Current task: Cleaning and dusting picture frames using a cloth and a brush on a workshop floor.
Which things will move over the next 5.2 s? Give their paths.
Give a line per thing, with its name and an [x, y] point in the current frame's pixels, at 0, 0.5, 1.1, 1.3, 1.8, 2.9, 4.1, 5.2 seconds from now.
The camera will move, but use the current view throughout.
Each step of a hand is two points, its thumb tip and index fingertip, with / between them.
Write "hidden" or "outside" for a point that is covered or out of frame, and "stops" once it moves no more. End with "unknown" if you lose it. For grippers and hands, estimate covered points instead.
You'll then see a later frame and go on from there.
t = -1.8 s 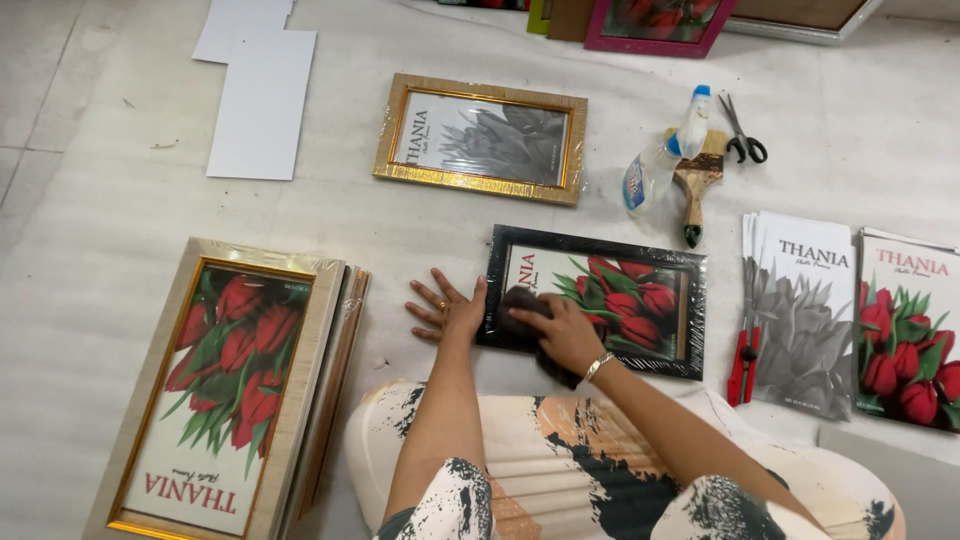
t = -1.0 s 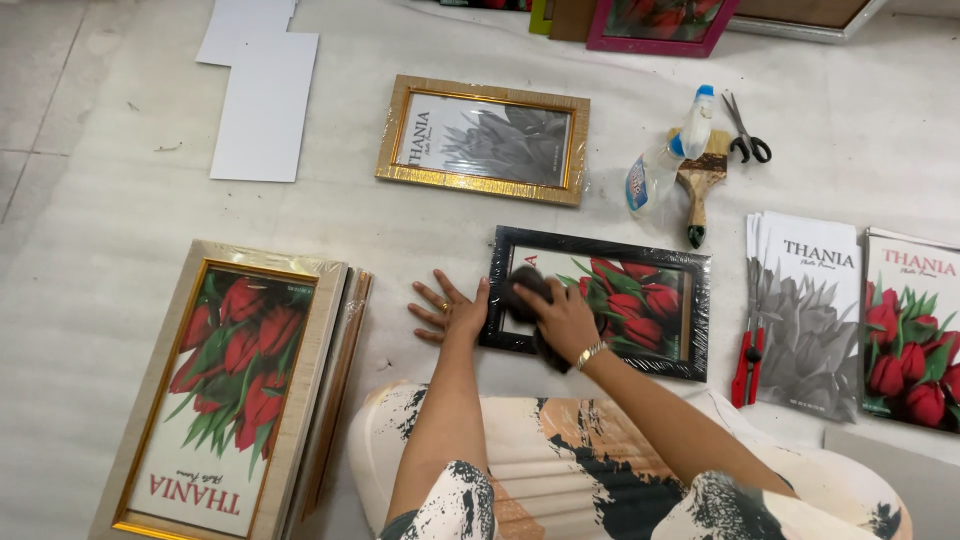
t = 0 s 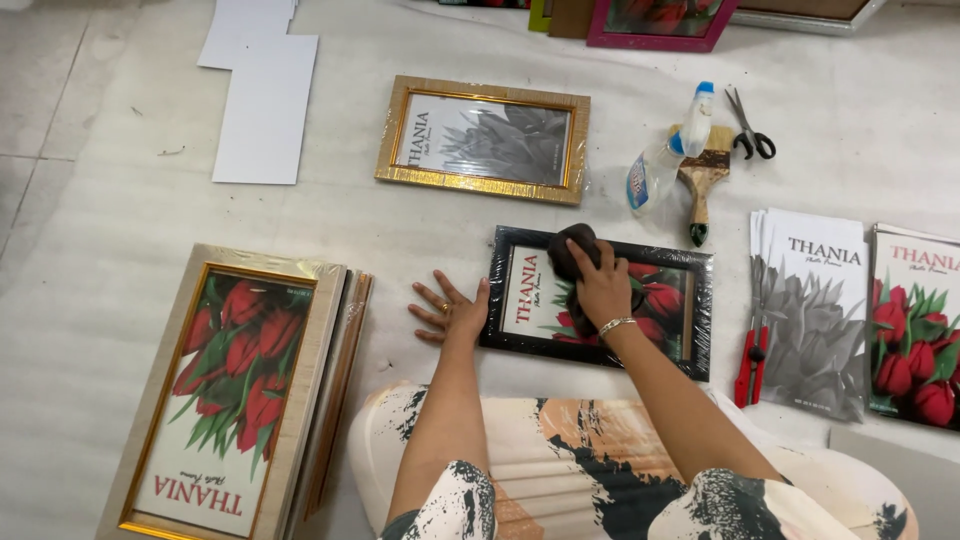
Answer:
dark cleaning cloth: [579, 262] [578, 317] [596, 339] [628, 302] [619, 337] [675, 288] [598, 323] [574, 270]
right hand: [581, 280]/[566, 243] [595, 329]/[565, 304] [609, 356]/[580, 327] [636, 318]/[617, 284] [633, 354]/[609, 320] [674, 304]/[673, 262] [612, 342]/[587, 310] [578, 286]/[561, 253]

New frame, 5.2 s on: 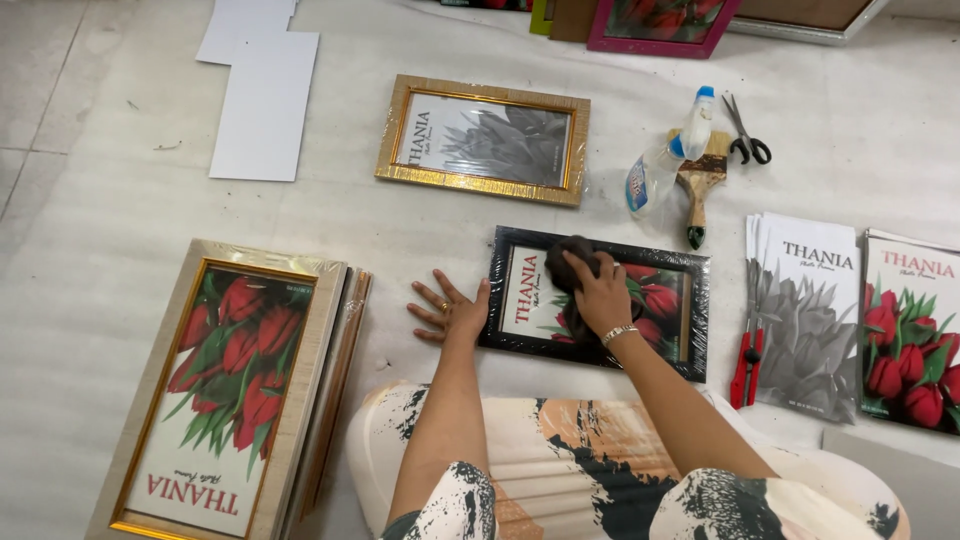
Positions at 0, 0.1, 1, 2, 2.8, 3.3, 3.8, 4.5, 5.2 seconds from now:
dark cleaning cloth: [574, 273] [567, 271] [521, 271] [550, 332] [618, 347] [483, 318] [632, 330] [586, 312] [512, 289]
left hand: [483, 278]/[433, 273] [483, 278]/[434, 273] [482, 278]/[434, 274] [572, 321]/[536, 298] [669, 365]/[676, 328] [517, 325]/[521, 293] [667, 348]/[682, 317] [616, 322]/[630, 298] [547, 291]/[549, 266]
right hand: [578, 290]/[562, 256] [570, 292]/[560, 252] [529, 297]/[514, 255] [680, 345]/[700, 321] [705, 325]/[693, 317] [691, 327]/[695, 311] [699, 326]/[690, 309] [682, 326]/[691, 301] [689, 328]/[692, 302]

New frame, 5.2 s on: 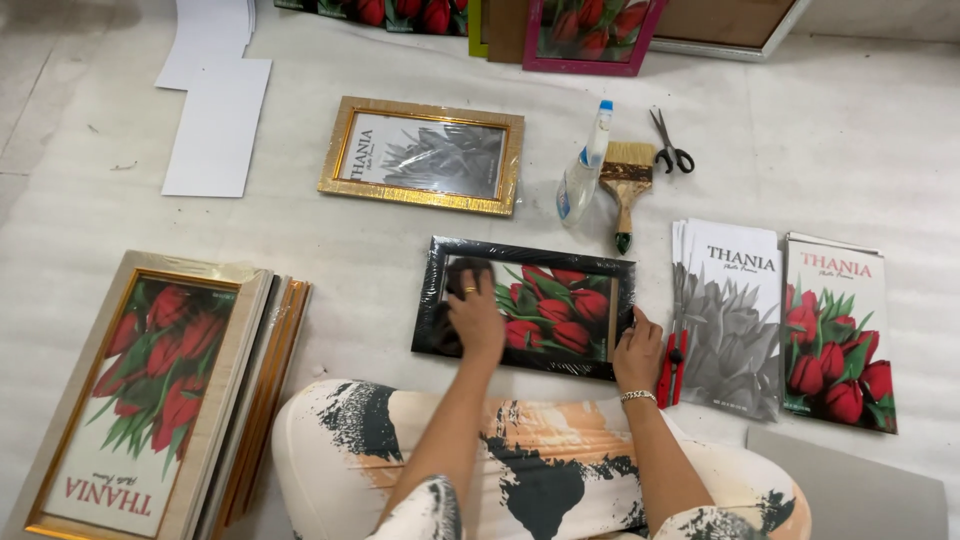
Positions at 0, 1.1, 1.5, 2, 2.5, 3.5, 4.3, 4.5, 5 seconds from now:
dark cleaning cloth: [458, 297] [498, 305] [546, 314] [481, 320] [478, 330] [430, 331] [516, 344] [421, 336] [550, 340]
left hand: [491, 298]/[492, 274] [525, 295]/[530, 270] [580, 317]/[601, 299] [508, 317]/[513, 288] [520, 321]/[528, 312] [471, 332]/[485, 321] [556, 355]/[572, 346] [466, 340]/[480, 333] [590, 354]/[601, 335]

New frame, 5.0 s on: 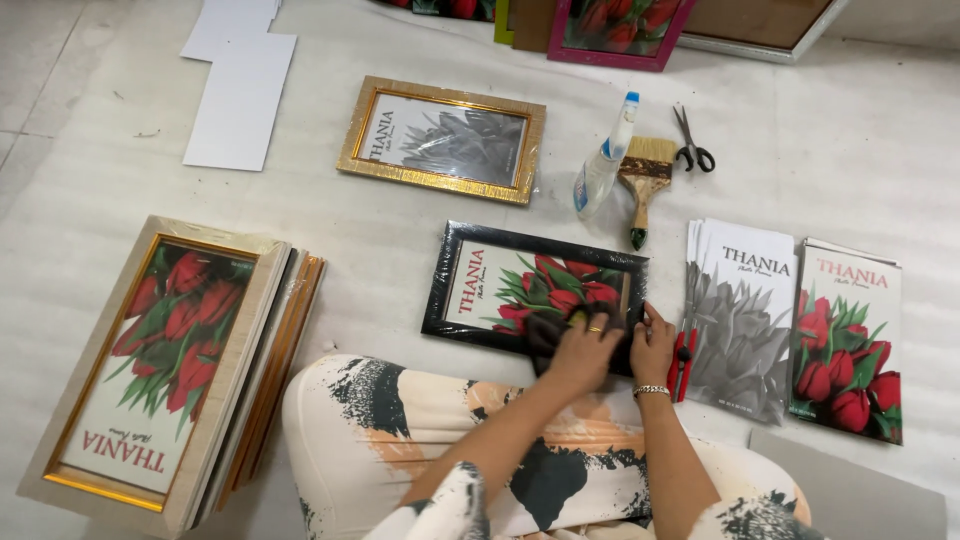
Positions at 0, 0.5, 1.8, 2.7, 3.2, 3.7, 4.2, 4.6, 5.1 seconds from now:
dark cleaning cloth: [561, 332] [441, 306] [509, 299] [488, 292] [538, 302] [517, 301] [488, 299] [505, 316] [470, 307]
left hand: [601, 348]/[614, 330] [474, 305]/[488, 277] [541, 288]/[546, 261] [518, 276]/[518, 249] [576, 297]/[596, 277] [547, 294]/[550, 267] [519, 306]/[539, 285] [540, 311]/[551, 290] [513, 305]/[522, 295]

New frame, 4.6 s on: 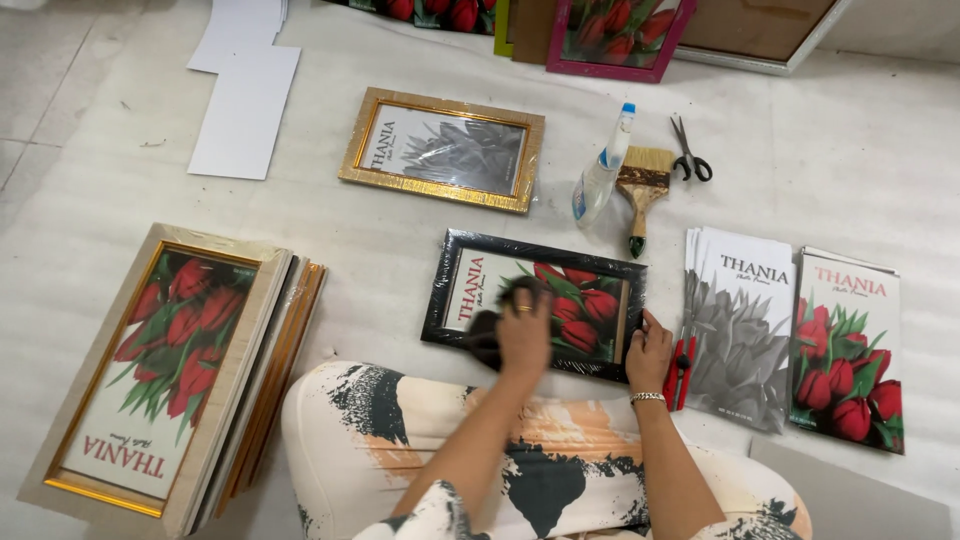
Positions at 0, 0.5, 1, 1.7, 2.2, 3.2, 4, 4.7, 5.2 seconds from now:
dark cleaning cloth: [501, 322] [467, 314] [540, 345] [415, 327] [434, 281] [464, 342] [504, 342] [540, 348] [570, 324]
left hand: [536, 317]/[547, 297] [509, 312]/[518, 302] [582, 341]/[589, 333] [449, 331]/[466, 320] [468, 279]/[481, 260] [501, 357]/[520, 334] [546, 359]/[570, 343] [577, 367]/[602, 350] [605, 342]/[630, 321]

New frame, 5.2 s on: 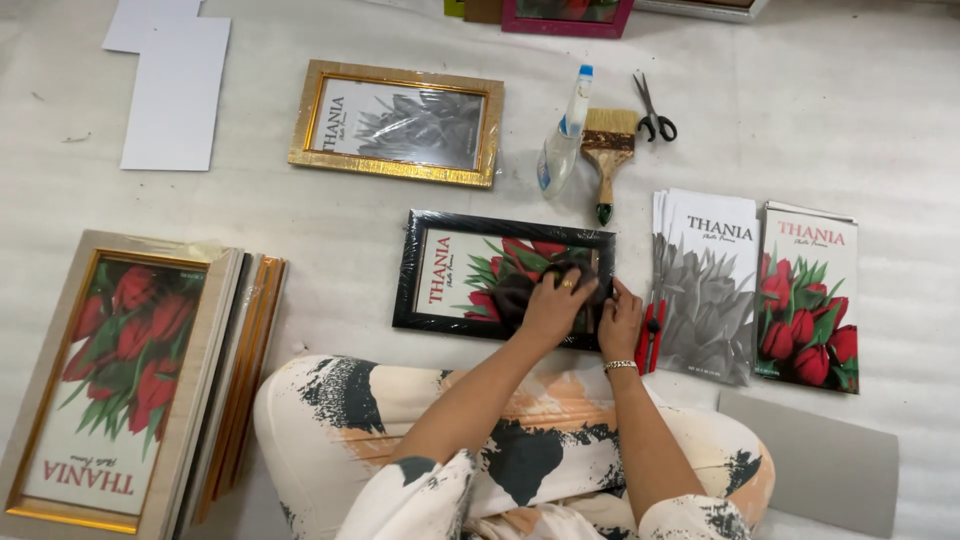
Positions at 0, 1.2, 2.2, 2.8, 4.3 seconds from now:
dark cleaning cloth: [535, 288] [467, 312] [519, 293] [510, 315] [470, 297]
left hand: [570, 303]/[594, 281] [489, 309]/[497, 278] [558, 297]/[577, 290] [554, 334]/[573, 306] [513, 305]/[538, 288]
right hand: [607, 301]/[612, 279] [610, 281]/[623, 263] [596, 310]/[602, 293] [600, 303]/[605, 302] [597, 300]/[608, 300]

